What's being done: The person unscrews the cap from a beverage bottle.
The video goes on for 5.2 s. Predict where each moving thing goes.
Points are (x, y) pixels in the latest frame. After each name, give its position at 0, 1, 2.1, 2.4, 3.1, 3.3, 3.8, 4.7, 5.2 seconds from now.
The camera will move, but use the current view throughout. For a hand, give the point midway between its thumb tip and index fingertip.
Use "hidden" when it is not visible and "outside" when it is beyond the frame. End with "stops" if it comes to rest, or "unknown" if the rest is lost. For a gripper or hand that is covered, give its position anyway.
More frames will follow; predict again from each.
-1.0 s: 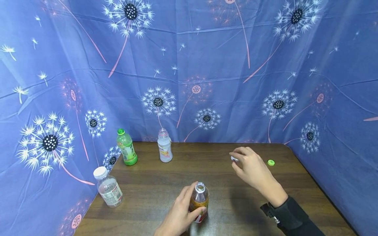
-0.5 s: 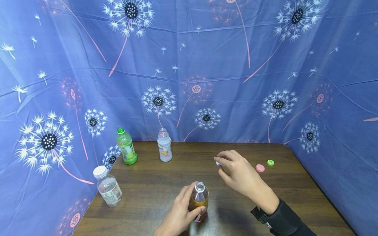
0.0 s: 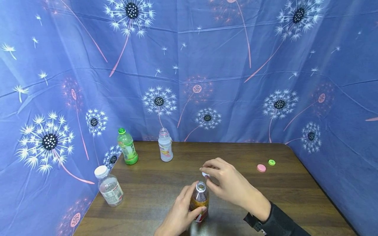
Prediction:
white bottle cap: (206, 174) (200, 188) stops
right hand: (204, 177) (197, 191) (197, 193) (200, 195) (197, 192) (197, 192) (195, 189) (202, 193) (197, 192)

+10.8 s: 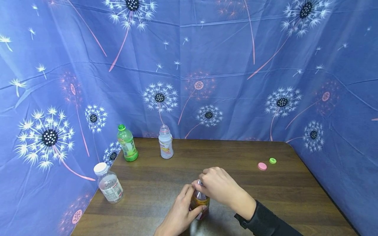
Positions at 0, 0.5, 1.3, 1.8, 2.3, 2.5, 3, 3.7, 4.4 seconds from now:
amber tea bottle: (201, 203) (201, 202) (201, 203) (201, 203) (202, 203) (202, 203) (202, 203) (201, 204) (179, 193)
white bottle cap: (201, 183) (202, 187) (201, 187) (202, 186) (202, 186) (202, 185) (202, 184) (201, 186) (177, 175)
left hand: (204, 198) (205, 199) (204, 196) (204, 195) (203, 195) (204, 195) (204, 196) (203, 197) (179, 187)
right hand: (201, 187) (197, 195) (199, 192) (200, 191) (200, 190) (200, 190) (196, 185) (224, 176) (246, 178)

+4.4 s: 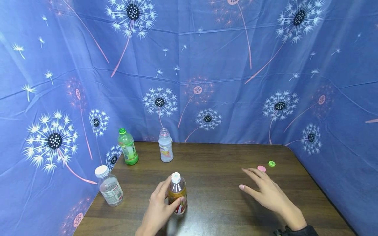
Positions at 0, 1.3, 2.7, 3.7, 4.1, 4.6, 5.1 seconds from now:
amber tea bottle: (178, 195) (117, 204) (96, 208) stops
white bottle cap: (176, 177) (109, 188) (86, 193) stops
left hand: (178, 189) (111, 200) (86, 202) (94, 185) (122, 170) (137, 153) (136, 145)
right hand: (244, 180) (268, 190) (274, 193) (273, 194) (272, 194) (271, 195) (269, 196)

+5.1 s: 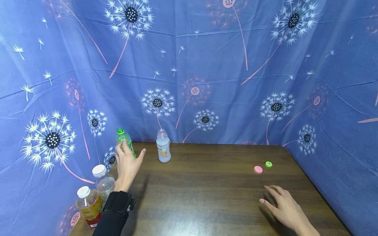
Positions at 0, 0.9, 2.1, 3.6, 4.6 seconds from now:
green plastic bottle: (126, 144) (126, 144) (129, 142) (142, 149) (163, 164)
left hand: (133, 145) (123, 138) (126, 137) (140, 142) (167, 159)
right hand: (265, 196) (264, 196) (263, 197) (243, 186) (222, 186)

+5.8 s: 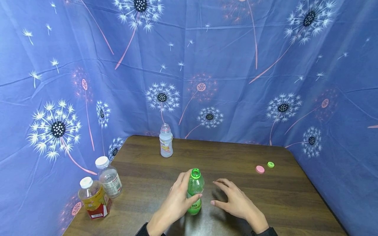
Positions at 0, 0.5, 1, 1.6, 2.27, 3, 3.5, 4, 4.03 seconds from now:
right hand: (214, 195) (216, 193) (230, 181) (255, 162) (265, 155) (268, 163) unknown

